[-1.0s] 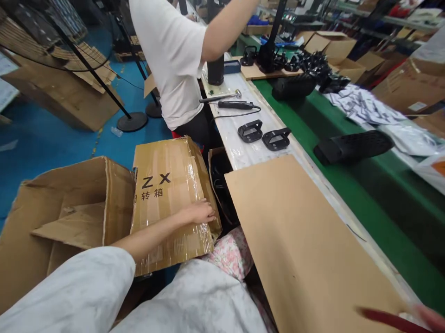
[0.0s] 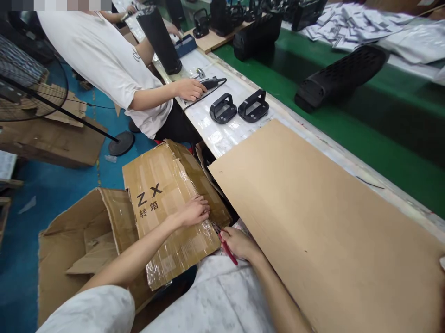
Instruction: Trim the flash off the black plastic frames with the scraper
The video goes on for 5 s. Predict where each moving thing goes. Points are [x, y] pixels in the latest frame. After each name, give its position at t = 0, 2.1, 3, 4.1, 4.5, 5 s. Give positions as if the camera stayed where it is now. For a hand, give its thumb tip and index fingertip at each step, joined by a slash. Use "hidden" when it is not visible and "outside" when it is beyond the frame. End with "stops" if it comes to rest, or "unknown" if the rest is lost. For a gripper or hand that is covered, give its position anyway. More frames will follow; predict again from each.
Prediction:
taped cardboard box marked ZX: [172, 209] [167, 214] [150, 221] [157, 215] [155, 216] [161, 209]
red-handled cutting pliers: [226, 245] [205, 298] [190, 272] [130, 290] [154, 266] [160, 237]
left hand: [209, 212]/[204, 217] [216, 219]/[198, 225] [169, 248]/[177, 256] [161, 270]/[177, 270] [159, 271]/[175, 271] [173, 266]/[181, 286]
right hand: [219, 230]/[221, 240] [203, 284]/[196, 295] [190, 279]/[188, 271] [130, 288]/[135, 289] [154, 266]/[157, 264] [159, 240]/[167, 233]

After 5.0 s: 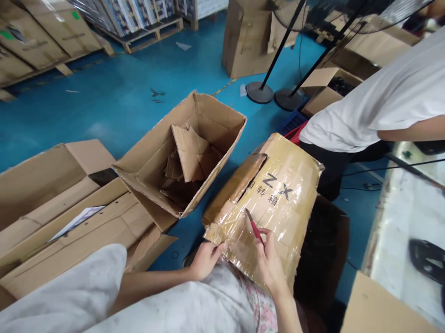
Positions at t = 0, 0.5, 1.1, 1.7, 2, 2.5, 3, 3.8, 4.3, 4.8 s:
taped cardboard box marked ZX: [268, 205] [268, 204] [266, 206] [269, 205] [269, 206] [268, 209] [266, 212] [273, 214] [283, 206] hidden
red-handled cutting pliers: [254, 228] [265, 228] [257, 213] [232, 189] [252, 189] [239, 198] [279, 186] [269, 170] outside outside
left hand: [227, 244]/[215, 260] [235, 244]/[230, 254] [235, 244]/[230, 251] [242, 257]/[240, 262] [243, 246]/[236, 260] [249, 257]/[242, 266] [251, 258]/[245, 266] [264, 277]/[257, 278] [259, 223]/[249, 245] unknown
right hand: [259, 236]/[257, 231] [263, 224]/[266, 227] [259, 205]/[263, 199] [228, 191]/[231, 187] [247, 187]/[253, 182] [239, 193]/[244, 191] [277, 185]/[284, 184] [270, 167]/[276, 167] outside outside

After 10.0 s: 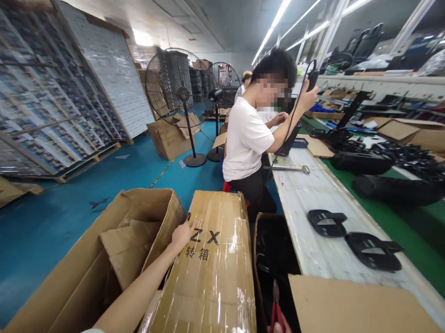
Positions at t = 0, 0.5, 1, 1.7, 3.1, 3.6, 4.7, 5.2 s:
taped cardboard box marked ZX: [210, 264] [213, 254] [215, 239] stops
red-handled cutting pliers: hidden [243, 231] [238, 195] [226, 200] [223, 194] [217, 194] [224, 202] [230, 200]

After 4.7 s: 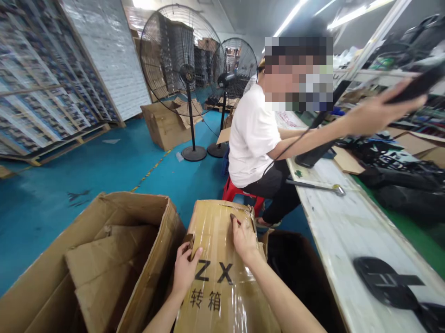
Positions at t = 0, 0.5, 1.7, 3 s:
red-handled cutting pliers: [233, 220] [241, 218] [218, 216] hidden
right hand: [242, 229]/[235, 217] [246, 228]/[241, 215] [223, 226]/[219, 214] [203, 213]/[207, 208]

